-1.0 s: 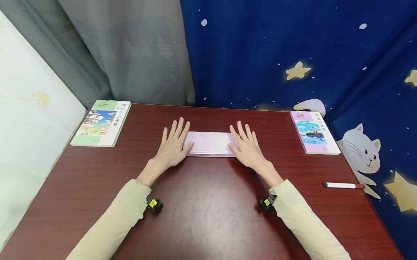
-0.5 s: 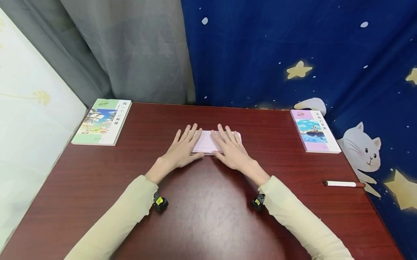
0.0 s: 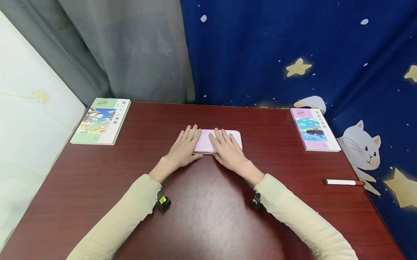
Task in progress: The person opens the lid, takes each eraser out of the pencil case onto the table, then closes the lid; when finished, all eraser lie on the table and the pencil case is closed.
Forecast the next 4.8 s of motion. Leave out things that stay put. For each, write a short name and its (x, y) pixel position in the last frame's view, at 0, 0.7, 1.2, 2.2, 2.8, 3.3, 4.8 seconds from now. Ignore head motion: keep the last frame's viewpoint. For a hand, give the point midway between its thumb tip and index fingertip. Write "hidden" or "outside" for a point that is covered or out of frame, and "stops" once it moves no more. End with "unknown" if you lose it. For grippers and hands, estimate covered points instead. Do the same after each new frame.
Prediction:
pink pencil case lid: (212, 140) (213, 140) (213, 140) (213, 140) (213, 138) (213, 130) (213, 118)
left hand: (198, 142) (198, 141) (198, 142) (198, 142) (193, 140) (191, 129) (183, 134)
right hand: (208, 144) (209, 142) (209, 142) (211, 146) (232, 142) (237, 131) (234, 125)

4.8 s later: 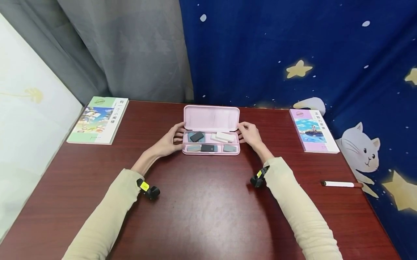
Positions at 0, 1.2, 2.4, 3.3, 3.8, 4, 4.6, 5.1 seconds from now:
white eraser: (225, 136) (225, 136) (225, 137) (225, 138) (227, 137) (229, 137) (236, 137) (242, 139)
right hand: (233, 126) (233, 128) (219, 135) (220, 134) (223, 133) (226, 133) (232, 132) (239, 132)

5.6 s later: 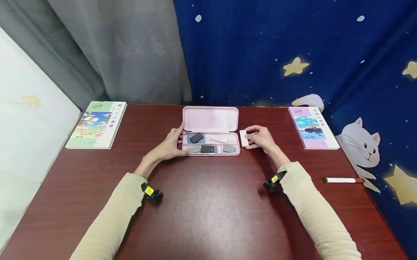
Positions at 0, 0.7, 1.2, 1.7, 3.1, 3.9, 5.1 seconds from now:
right hand: (242, 133) (239, 133) (239, 134) (239, 134) (221, 134) (213, 137) (214, 137)

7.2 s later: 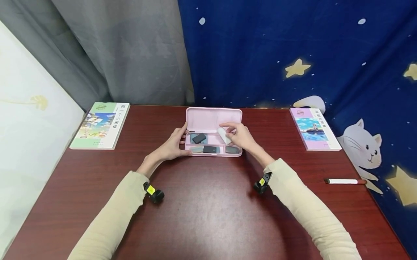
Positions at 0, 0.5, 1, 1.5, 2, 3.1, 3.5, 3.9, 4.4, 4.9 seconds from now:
white eraser: (224, 136) (231, 137) (237, 137) (249, 138) (252, 138) stops
right hand: (220, 130) (227, 133) (235, 132) (247, 133) (250, 134) (250, 135) (250, 134) (249, 135) (231, 143) (228, 146)

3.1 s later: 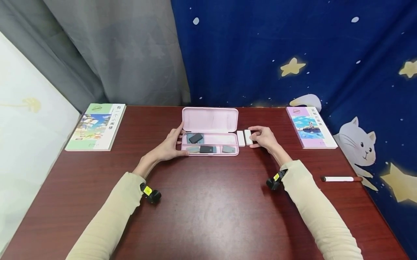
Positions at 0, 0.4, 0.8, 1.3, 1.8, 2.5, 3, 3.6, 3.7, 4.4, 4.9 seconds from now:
gray eraser: (229, 149) (229, 149) (229, 149) (229, 149) (229, 149) (228, 150) (228, 149) (227, 149) (228, 149) (229, 140) (242, 138)
right hand: (246, 134) (247, 133) (246, 134) (228, 142) (225, 146) (221, 149) (222, 148) (222, 148) (222, 147) (227, 137) (239, 134)

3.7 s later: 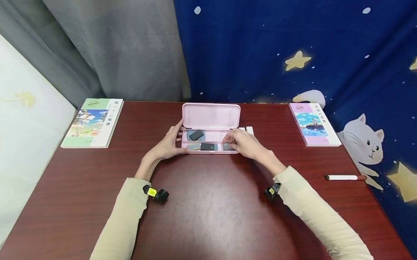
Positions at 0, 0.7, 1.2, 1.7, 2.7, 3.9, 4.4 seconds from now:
gray eraser: (229, 147) (231, 137) (244, 136) (251, 134) (258, 134) stops
right hand: (224, 144) (229, 135) (242, 132) (250, 131) (256, 131) stops

